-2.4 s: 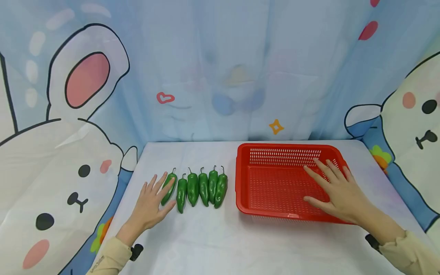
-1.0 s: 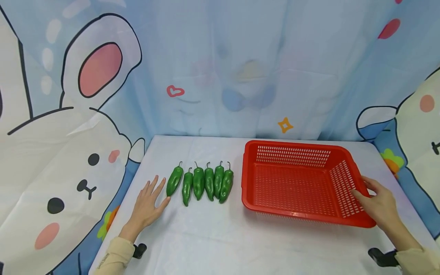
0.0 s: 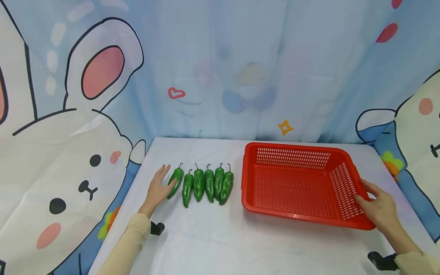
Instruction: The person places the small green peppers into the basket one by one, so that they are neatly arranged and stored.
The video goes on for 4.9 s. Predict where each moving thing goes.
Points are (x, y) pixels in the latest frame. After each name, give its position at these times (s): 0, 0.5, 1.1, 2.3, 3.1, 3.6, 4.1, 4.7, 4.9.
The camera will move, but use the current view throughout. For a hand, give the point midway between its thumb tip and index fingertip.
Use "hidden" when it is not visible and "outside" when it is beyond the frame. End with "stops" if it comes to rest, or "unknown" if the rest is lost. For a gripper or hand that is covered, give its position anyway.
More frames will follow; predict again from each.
green pepper: (176, 182) (176, 182) (176, 182) (177, 163) (198, 156) (229, 154) (265, 153) (304, 162) (311, 167)
left hand: (186, 171) (187, 175) (188, 179) (189, 163) (209, 157) (238, 154) (274, 152) (313, 159) (321, 163)

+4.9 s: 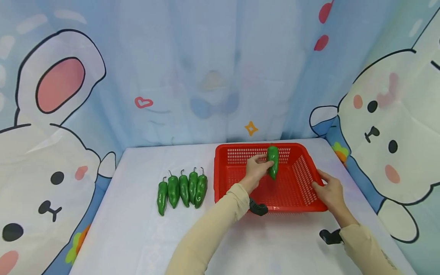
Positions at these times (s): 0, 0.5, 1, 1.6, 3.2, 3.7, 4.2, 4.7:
green pepper: (273, 161) (285, 173) (289, 183) (294, 184) (295, 188) stops
left hand: (282, 157) (294, 168) (298, 181) (302, 182) (299, 172) (283, 144) (240, 141) (193, 157)

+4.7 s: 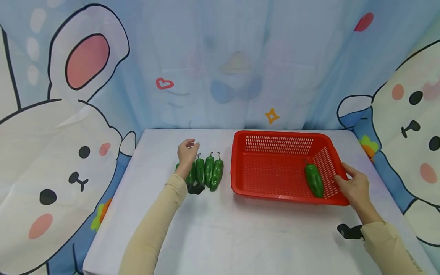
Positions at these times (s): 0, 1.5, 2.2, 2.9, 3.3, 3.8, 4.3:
green pepper: (178, 168) (180, 180) (176, 170) (184, 150) (204, 144) (231, 143) (253, 141)
left hand: (210, 141) (195, 167) (189, 157) (196, 139) (214, 131) (238, 130) (259, 130)

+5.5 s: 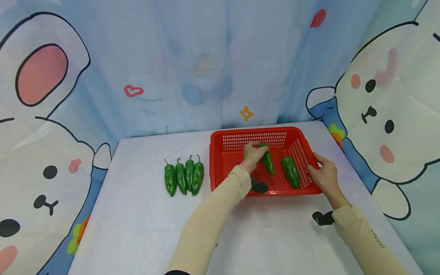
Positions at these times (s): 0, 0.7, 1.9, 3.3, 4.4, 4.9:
green pepper: (267, 159) (285, 173) stops
left hand: (275, 146) (293, 159) (291, 160) (276, 134) (209, 142) (181, 158)

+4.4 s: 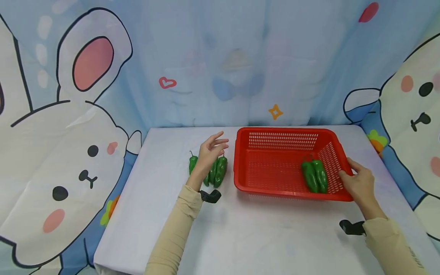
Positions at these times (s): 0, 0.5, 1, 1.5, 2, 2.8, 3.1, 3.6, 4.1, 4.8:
green pepper: (193, 167) (193, 167) (193, 167) (194, 170) (194, 170) (190, 150) (193, 151) (203, 149) (227, 140) (263, 137)
left hand: (236, 137) (207, 151) (202, 160) (207, 163) (206, 164) (202, 146) (205, 146) (214, 145) (239, 136) (274, 132)

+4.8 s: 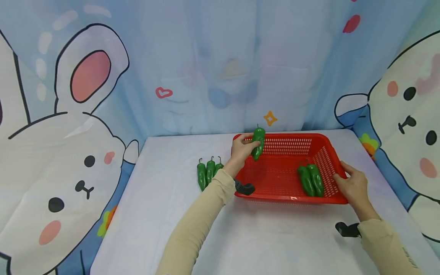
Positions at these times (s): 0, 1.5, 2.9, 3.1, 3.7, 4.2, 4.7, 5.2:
green pepper: (258, 143) (295, 167) (294, 178) stops
left hand: (268, 138) (303, 159) (303, 174) (304, 175) (300, 159) (295, 152) (290, 145) (257, 143)

